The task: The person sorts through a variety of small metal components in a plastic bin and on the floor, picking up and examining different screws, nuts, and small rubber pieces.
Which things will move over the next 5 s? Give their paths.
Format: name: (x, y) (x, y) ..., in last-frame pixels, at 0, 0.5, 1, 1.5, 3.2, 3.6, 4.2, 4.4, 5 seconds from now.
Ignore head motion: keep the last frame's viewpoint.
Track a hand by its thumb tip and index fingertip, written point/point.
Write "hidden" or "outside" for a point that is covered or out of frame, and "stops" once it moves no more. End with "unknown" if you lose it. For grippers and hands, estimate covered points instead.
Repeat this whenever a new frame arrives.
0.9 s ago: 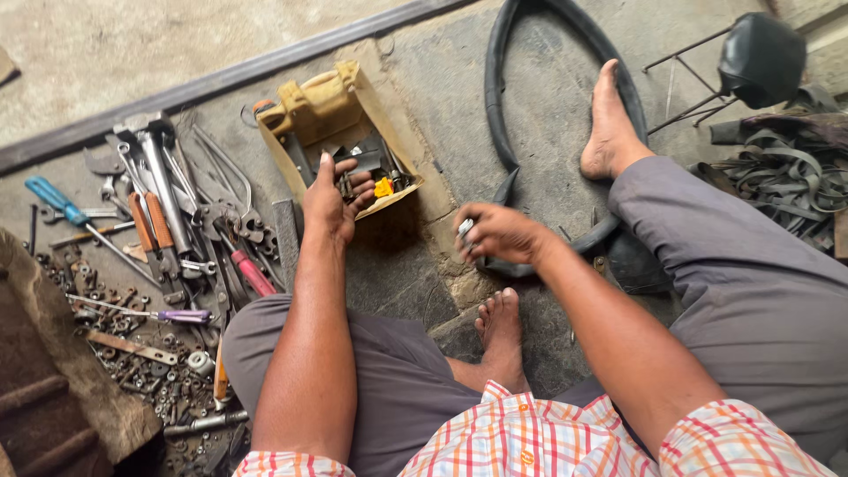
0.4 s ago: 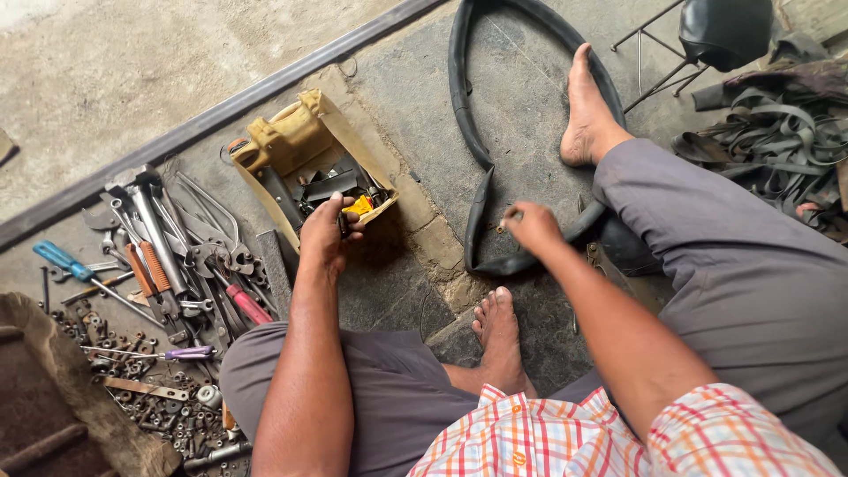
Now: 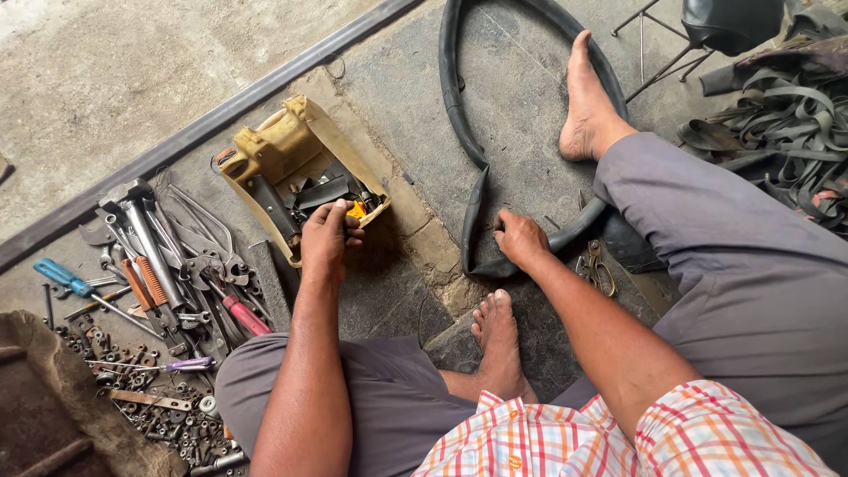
bunch of dark metal valve stems: hidden hidden hidden hidden hidden hidden (476, 272) (458, 323) outside
right hand: (496, 231)/(499, 226) (479, 235)/(488, 231) (479, 232)/(488, 228) (620, 110)/(642, 96) outside outside outside outside outside

